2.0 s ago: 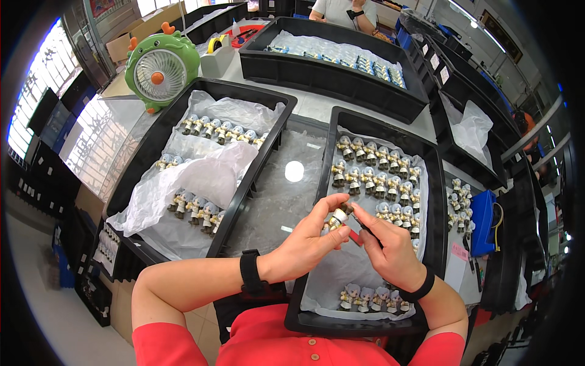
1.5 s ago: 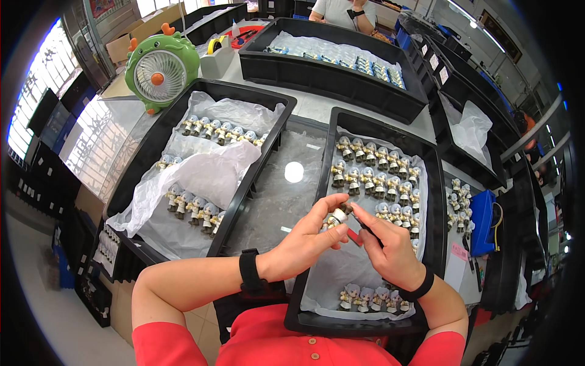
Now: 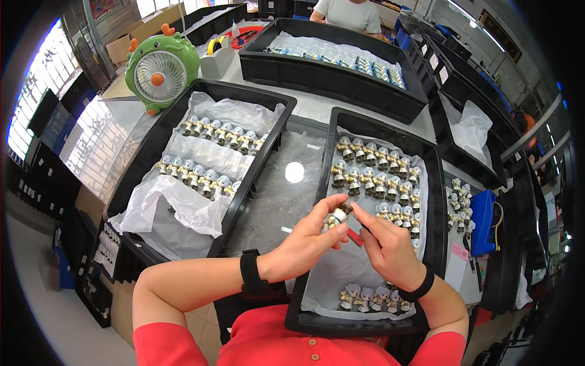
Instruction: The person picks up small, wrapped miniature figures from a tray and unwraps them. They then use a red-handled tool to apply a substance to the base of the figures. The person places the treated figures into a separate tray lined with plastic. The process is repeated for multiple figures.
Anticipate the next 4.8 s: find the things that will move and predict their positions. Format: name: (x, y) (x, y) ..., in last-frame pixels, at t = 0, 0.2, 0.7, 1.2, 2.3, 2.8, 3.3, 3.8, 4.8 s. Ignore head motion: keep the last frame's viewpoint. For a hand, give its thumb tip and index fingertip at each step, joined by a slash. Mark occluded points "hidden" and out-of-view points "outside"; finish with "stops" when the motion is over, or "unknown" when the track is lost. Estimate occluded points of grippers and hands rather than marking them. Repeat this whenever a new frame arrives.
white and gold miniature figure: (337, 216) (338, 216) (334, 211) (337, 214) (337, 228) (338, 220) (344, 219) (345, 223) (345, 225)
black pen-like tool: (371, 234) (371, 234) (371, 233) (380, 226) (364, 238) (383, 225) (428, 221) (414, 246) (406, 257)
left hand: (347, 225)/(347, 198) (348, 226)/(347, 198) (338, 222)/(346, 198) (337, 220)/(348, 197) (348, 241)/(347, 201) (348, 231)/(349, 201) (348, 225)/(355, 209) (352, 228)/(359, 217) (352, 231)/(360, 221)
right hand: (364, 234)/(356, 204) (364, 234)/(355, 204) (365, 236)/(355, 208) (371, 231)/(362, 204) (359, 243)/(351, 211) (376, 230)/(367, 202) (413, 217)/(389, 193) (385, 240)/(380, 225) (369, 243)/(371, 238)

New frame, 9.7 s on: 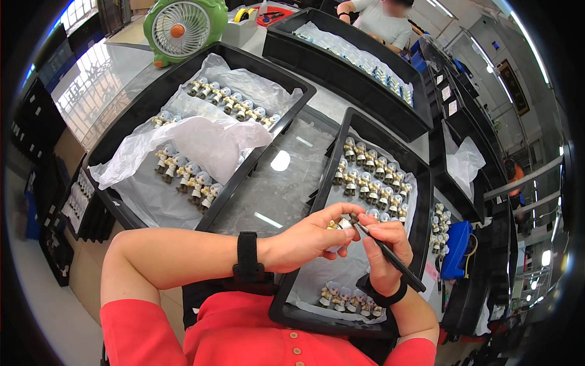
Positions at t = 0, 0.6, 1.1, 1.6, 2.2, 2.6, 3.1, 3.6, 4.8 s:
white and gold miniature figure: (341, 226) (341, 226) (342, 225) (343, 226) (332, 227) (330, 222) (337, 235) stops
black pen-like tool: (391, 257) (390, 256) (392, 252) (395, 249) (394, 263) (403, 257) (387, 260) (385, 261) (379, 270)
flat red stick: hidden hidden hidden hidden hidden (351, 241) (348, 227) hidden hidden
left hand: (358, 231)/(365, 215) (358, 231)/(363, 217) (357, 231)/(363, 217) (360, 230)/(362, 217) (352, 232)/(350, 232) (337, 231)/(343, 192) (348, 245)/(350, 215) (353, 251)/(354, 224) (348, 257)/(350, 228)
right hand: (362, 240)/(371, 232) (362, 239)/(369, 231) (363, 238)/(370, 229) (368, 236)/(374, 228) (362, 246)/(365, 237) (376, 239)/(384, 228) (359, 242)/(366, 233) (352, 242)/(359, 234) (348, 247)/(354, 239)

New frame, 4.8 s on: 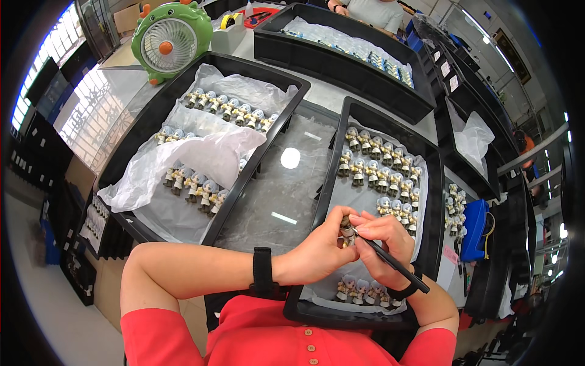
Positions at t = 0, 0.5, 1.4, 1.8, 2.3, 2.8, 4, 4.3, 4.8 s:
black pen-like tool: (391, 261) (391, 260) (394, 259) (394, 258) (395, 257) (395, 257) (405, 247) stops
right hand: (358, 239)/(362, 231) (358, 239)/(362, 230) (359, 238)/(364, 230) (359, 239)/(364, 231) (361, 237)/(365, 229) (360, 237)/(365, 230) (372, 234)/(377, 224) stops

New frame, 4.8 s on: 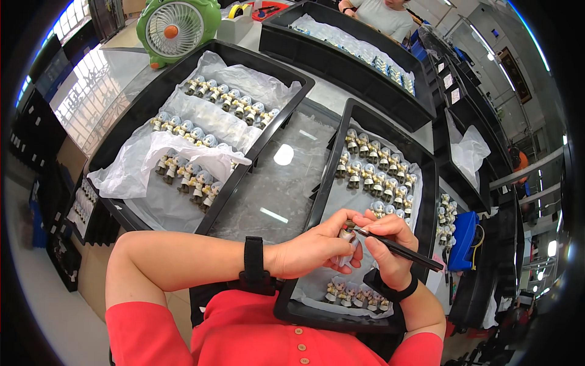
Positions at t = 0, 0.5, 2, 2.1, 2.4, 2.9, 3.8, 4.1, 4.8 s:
black pen-like tool: (399, 249) (398, 249) (419, 240) (418, 241) (418, 245) (419, 259) (403, 270) stops
left hand: (352, 249)/(366, 224) (358, 244)/(367, 226) (352, 241)/(357, 210) (352, 242)/(357, 211) (352, 241)/(358, 220) (361, 249)/(372, 230) (362, 248)/(375, 222) stops
right hand: (367, 241)/(372, 232) (367, 240)/(370, 232) (392, 225)/(392, 214) (390, 225)/(391, 214) (391, 232)/(389, 218) (389, 242)/(394, 229) (373, 252)/(382, 245) stops

